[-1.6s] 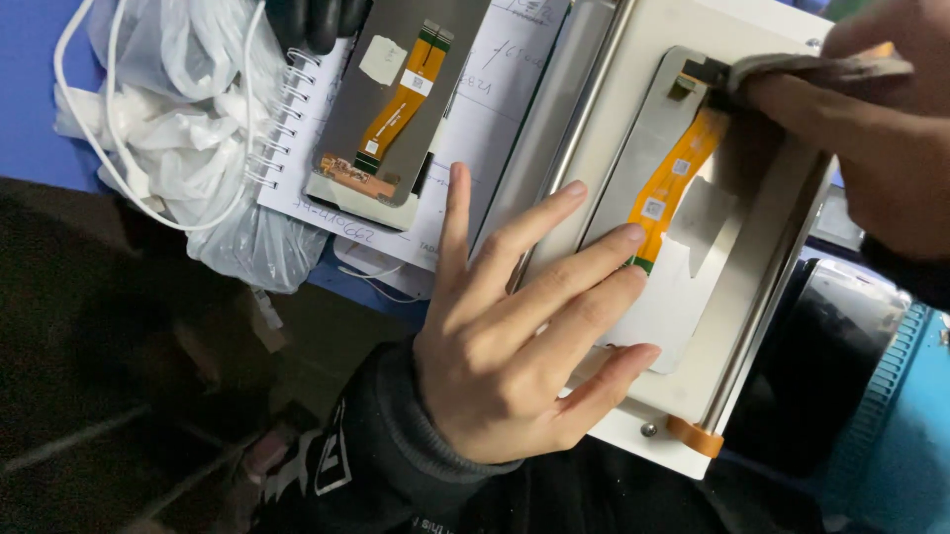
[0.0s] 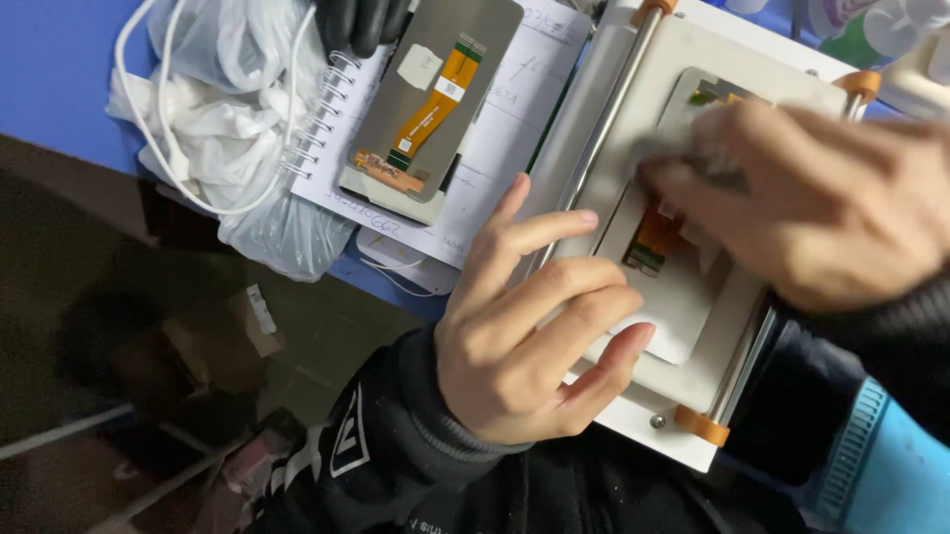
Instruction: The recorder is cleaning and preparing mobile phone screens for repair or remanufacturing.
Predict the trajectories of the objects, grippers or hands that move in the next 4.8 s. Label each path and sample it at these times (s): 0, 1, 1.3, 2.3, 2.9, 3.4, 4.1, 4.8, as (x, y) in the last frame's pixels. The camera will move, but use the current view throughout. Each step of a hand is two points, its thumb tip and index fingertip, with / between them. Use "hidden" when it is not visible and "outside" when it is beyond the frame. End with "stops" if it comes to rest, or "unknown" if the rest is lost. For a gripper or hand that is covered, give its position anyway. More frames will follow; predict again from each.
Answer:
grey cleaning cloth: (686, 156) (692, 96) (694, 84) (655, 163) (810, 368) (779, 348) (833, 228) (776, 374)
left hand: (635, 330)/(623, 312) (625, 322)/(622, 287) (631, 326)/(623, 293) (586, 304)/(516, 244) (633, 318)/(641, 265) (660, 332)/(673, 250) (646, 354)/(673, 259) (644, 361)/(680, 266)

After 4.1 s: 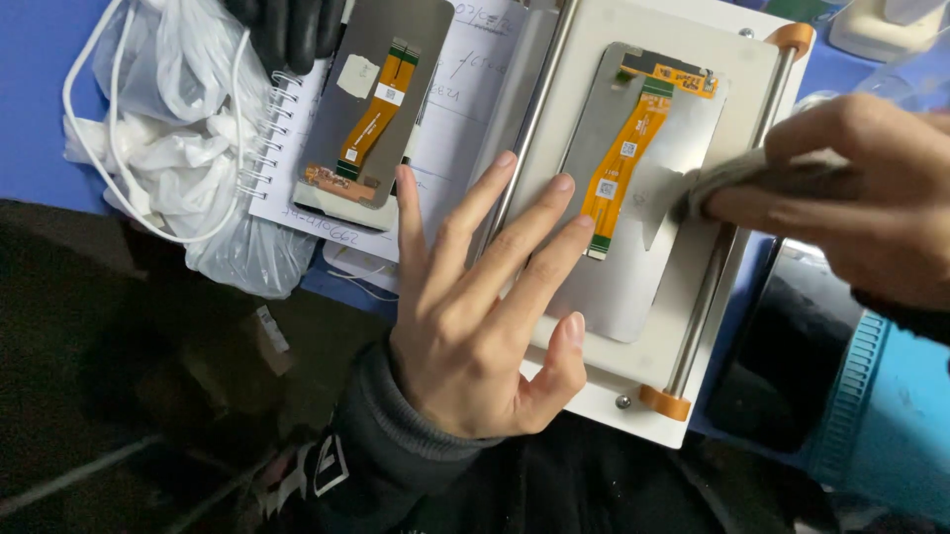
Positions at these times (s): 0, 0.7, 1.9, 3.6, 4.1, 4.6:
grey cleaning cloth: (750, 178) (700, 322) hidden hidden hidden hidden
left hand: (566, 324)/(578, 229) (563, 331)/(584, 234) (622, 332)/(623, 277) outside unknown
right hand: (738, 195)/(739, 189) (747, 386)/(678, 345) unknown

